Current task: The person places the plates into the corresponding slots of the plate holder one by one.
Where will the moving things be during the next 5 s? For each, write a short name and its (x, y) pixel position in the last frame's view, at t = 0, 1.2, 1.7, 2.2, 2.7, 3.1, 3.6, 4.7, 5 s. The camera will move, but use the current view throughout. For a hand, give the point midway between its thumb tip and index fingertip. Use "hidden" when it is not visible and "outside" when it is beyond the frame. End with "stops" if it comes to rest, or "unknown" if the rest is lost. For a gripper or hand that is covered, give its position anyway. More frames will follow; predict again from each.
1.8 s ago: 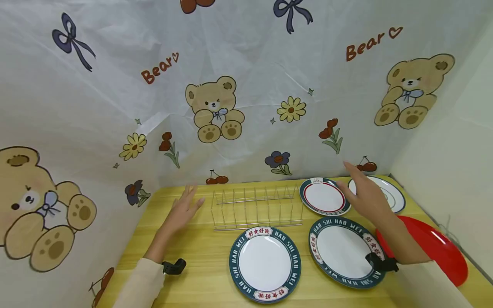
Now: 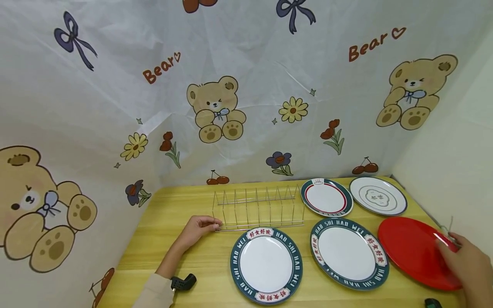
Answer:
red plate: (421, 252) hidden (425, 225) (393, 207) (353, 201) (310, 198) (277, 196) (246, 187) (242, 187)

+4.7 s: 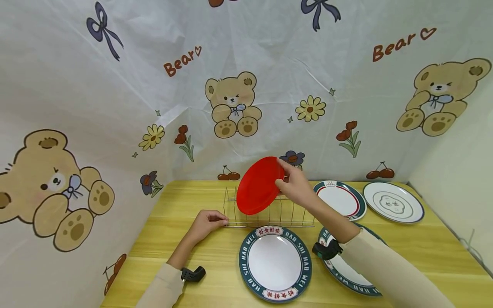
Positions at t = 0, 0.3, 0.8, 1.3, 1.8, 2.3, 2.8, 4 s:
red plate: (259, 185) (255, 184) (250, 184) (244, 183) (241, 190) (240, 195) stops
right hand: (279, 169) (271, 169) (262, 167) (251, 166) (243, 173) (240, 177) (255, 179) (404, 173)

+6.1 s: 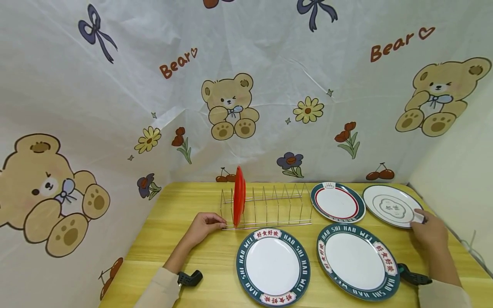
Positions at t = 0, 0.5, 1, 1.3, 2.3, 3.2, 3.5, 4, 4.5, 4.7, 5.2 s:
white plate with thin dark rim: (394, 207) (395, 206) (397, 204) (399, 202) (390, 183) (340, 184) (322, 188) (290, 189) (268, 187) (262, 187) (253, 191)
right hand: (423, 217) (433, 213) unknown

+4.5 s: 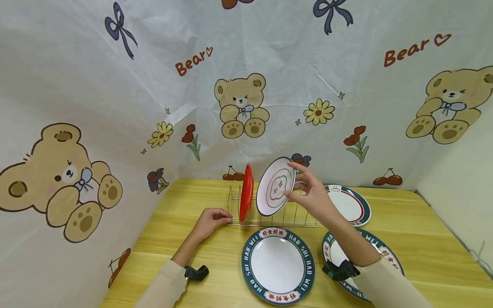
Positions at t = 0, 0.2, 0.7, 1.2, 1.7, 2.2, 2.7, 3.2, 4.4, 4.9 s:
white plate with thin dark rim: (276, 187) (270, 186) (260, 190) (257, 194) stops
right hand: (290, 179) (282, 179) (268, 184) (261, 188) (268, 188) (309, 195) (353, 216) (391, 223) (400, 250) (390, 252)

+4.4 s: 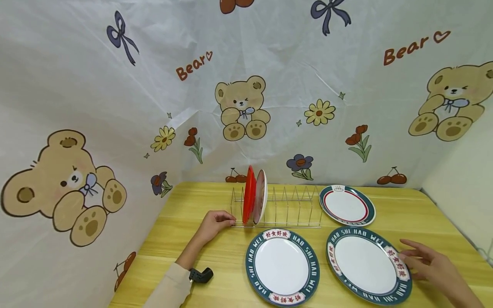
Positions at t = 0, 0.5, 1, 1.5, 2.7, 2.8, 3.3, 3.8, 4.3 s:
large teal-rimmed plate with lettering: (369, 265) (370, 265) (373, 265) (380, 261) (344, 210) (337, 205) (306, 194) (288, 188) (277, 186)
right hand: (405, 249) (395, 252) (403, 250) (415, 242) (381, 200) (371, 197) (330, 184) (304, 180) (285, 179)

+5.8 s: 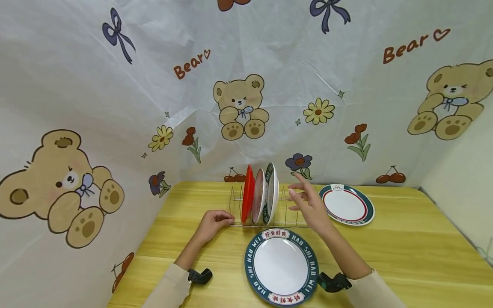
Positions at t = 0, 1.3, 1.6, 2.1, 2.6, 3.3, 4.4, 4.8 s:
right hand: (296, 182) (371, 182) (380, 187) (384, 196) (377, 201) (375, 206) (377, 197) (378, 192)

